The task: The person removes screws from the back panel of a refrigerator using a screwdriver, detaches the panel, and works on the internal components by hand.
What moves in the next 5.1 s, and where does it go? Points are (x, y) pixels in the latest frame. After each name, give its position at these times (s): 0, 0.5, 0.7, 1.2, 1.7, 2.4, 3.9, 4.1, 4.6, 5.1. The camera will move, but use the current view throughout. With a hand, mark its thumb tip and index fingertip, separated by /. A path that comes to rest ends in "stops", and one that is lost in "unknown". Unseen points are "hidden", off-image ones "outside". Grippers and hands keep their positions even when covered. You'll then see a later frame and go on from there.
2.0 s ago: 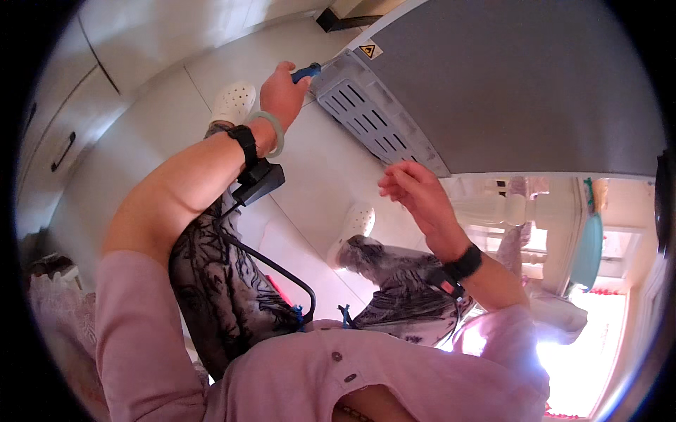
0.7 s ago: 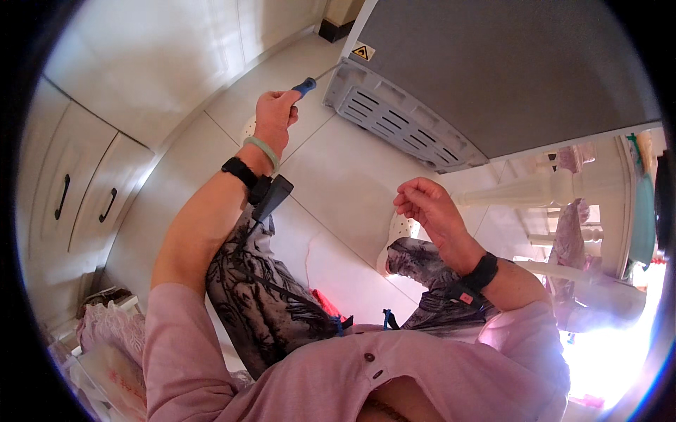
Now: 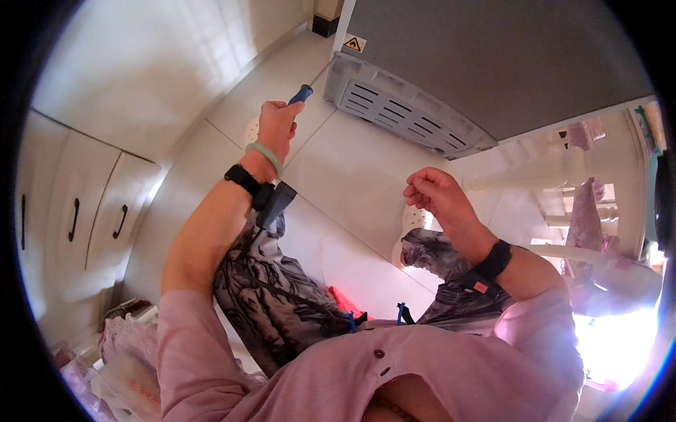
blue-handled screwdriver: (303, 94) (308, 97) (314, 102) (312, 103) (322, 92) (323, 96) (311, 97) (310, 101) (309, 99) (305, 98)
left hand: (301, 101)/(292, 108) (307, 107)/(301, 114) (310, 111)/(310, 121) (304, 107)/(305, 112) (321, 100)/(314, 110) (321, 99)/(324, 108) (305, 103)/(308, 110) (295, 100)/(310, 110) (299, 103)/(307, 106) (301, 103)/(301, 106)
right hand: (417, 178)/(410, 184) (417, 178)/(411, 185) (416, 179)/(410, 186) (416, 179)/(409, 186) (411, 177)/(405, 184) (338, 95)/(322, 104) (319, 88)/(310, 99) (317, 92)/(310, 102) (315, 91)/(306, 100) (311, 91)/(305, 102)

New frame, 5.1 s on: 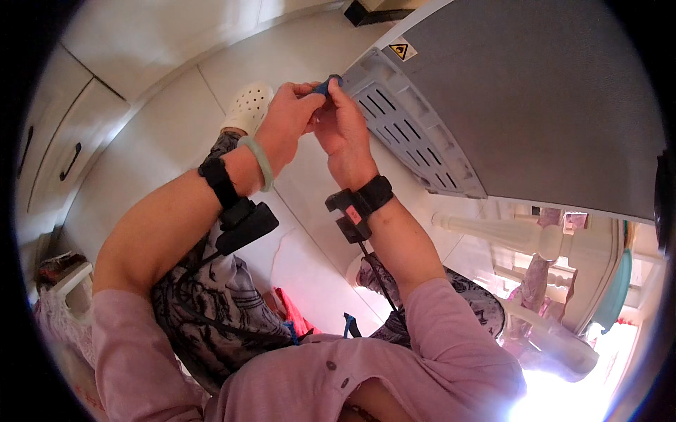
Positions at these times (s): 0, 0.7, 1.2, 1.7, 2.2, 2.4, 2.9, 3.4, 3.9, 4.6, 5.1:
blue-handled screwdriver: (326, 85) (328, 89) (325, 86) (335, 87) (336, 89) (327, 87) (326, 93) (340, 91) (342, 89) (336, 91) (336, 94)
left hand: (321, 90)/(317, 92) (315, 91)/(319, 103) (316, 93)/(319, 104) (318, 94)/(321, 108) (320, 95)/(323, 111) (318, 94)/(319, 105) (320, 93)/(323, 106) (324, 98)/(327, 111) stops

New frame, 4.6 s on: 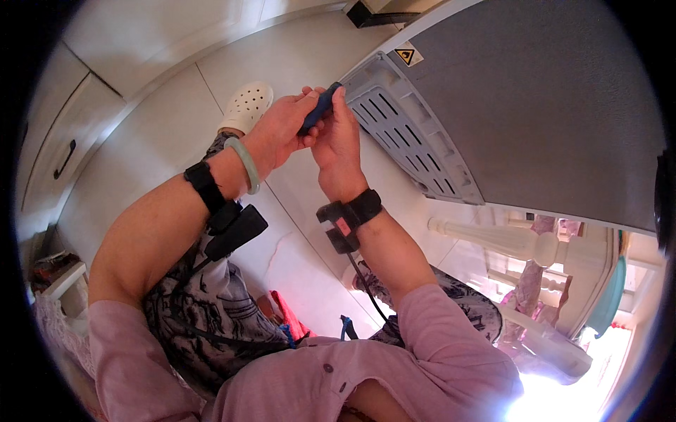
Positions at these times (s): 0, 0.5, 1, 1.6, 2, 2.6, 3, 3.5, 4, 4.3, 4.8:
blue-handled screwdriver: (330, 94) (329, 97) (336, 104) (337, 150) (356, 185) (476, 247) (442, 244) (452, 237) (451, 249) (414, 266) (344, 231)
small metal screw: (380, 56) (380, 56) (380, 56) (359, 78) hidden hidden hidden hidden hidden hidden hidden
left hand: (316, 90)/(327, 109) (317, 91)/(325, 111) (303, 95)/(303, 111) (368, 74)/(363, 80) (394, 107)/(389, 112) (601, 208)/(594, 202) (617, 255)/(618, 247) (614, 233)/(615, 228) (580, 230)/(575, 223) (347, 242)/(337, 242) (313, 218)/(300, 215)
right hand: (338, 88)/(325, 93) (339, 91)/(324, 94) (332, 101)/(326, 105) (331, 150)/(330, 154) (346, 189)/(348, 189) (473, 247)/(462, 251) (440, 246)/(429, 244) (451, 243)/(437, 238) (449, 252)/(436, 254) (418, 271)/(410, 272) (345, 233)/(341, 235)

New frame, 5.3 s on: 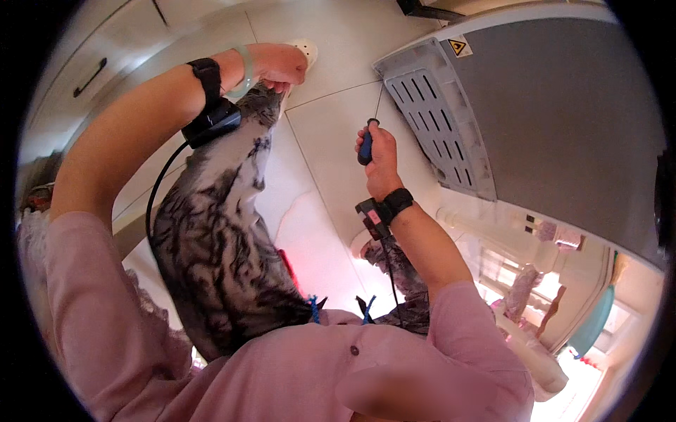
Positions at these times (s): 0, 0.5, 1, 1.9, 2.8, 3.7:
blue-handled screwdriver: (372, 126) (359, 101) (360, 100) (359, 107) stops
left hand: (300, 79)/(290, 83) (258, 56)/(248, 60) (304, 121)/(294, 121) (340, 302)/(333, 294) (400, 307)/(389, 308) (412, 308)/(390, 313)
right hand: (373, 120)/(367, 129) (361, 97)/(354, 102) stops

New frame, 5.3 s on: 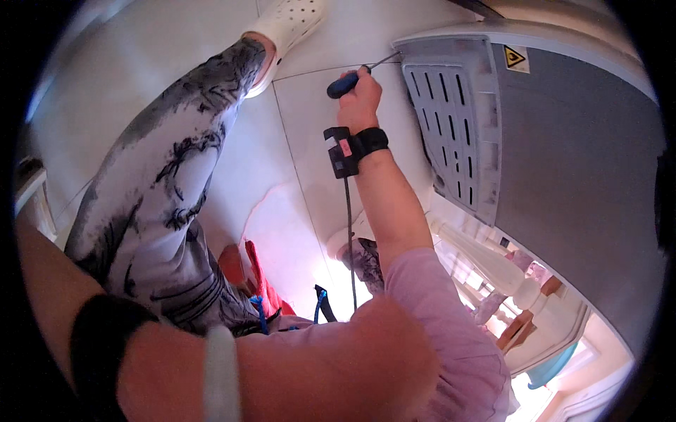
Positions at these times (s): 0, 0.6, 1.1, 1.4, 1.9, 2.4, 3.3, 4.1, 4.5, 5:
blue-handled screwdriver: (355, 76) (356, 75) (360, 72) (355, 76) (353, 73) (356, 68) (357, 65) (357, 62) (356, 66) (351, 68)
left hand: (364, 382)/(363, 373) (348, 79)/(338, 71) (353, 75)/(343, 73) (348, 83)/(346, 87) (343, 82)/(335, 70) (338, 65)/(337, 73) (342, 67)/(334, 68) (346, 62)/(349, 71) (349, 68)/(337, 65) (331, 62)/(340, 75)

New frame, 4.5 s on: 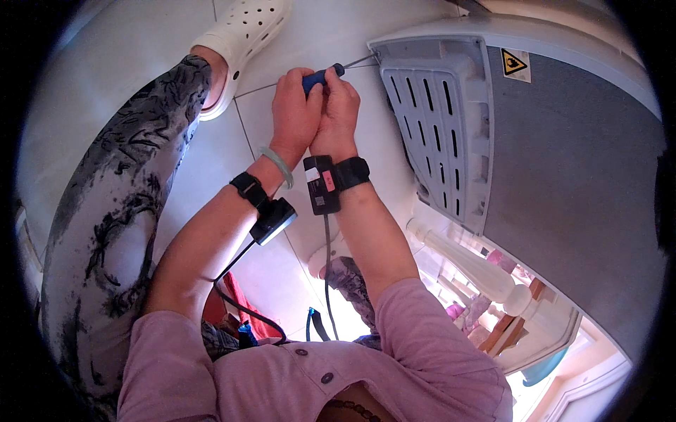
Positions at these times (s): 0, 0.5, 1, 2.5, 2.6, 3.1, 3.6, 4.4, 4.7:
blue-handled screwdriver: (328, 74) (324, 76) (335, 74) (330, 75) (327, 79) (327, 79) (331, 82) (327, 86) (327, 92)
left hand: (320, 78)/(307, 75) (301, 70)/(311, 86) (313, 82)/(306, 78) (310, 76)/(315, 85) (305, 76)/(315, 89) (307, 79)/(314, 90) (317, 87)/(315, 92) (309, 85)/(319, 100) (320, 95)/(314, 100)

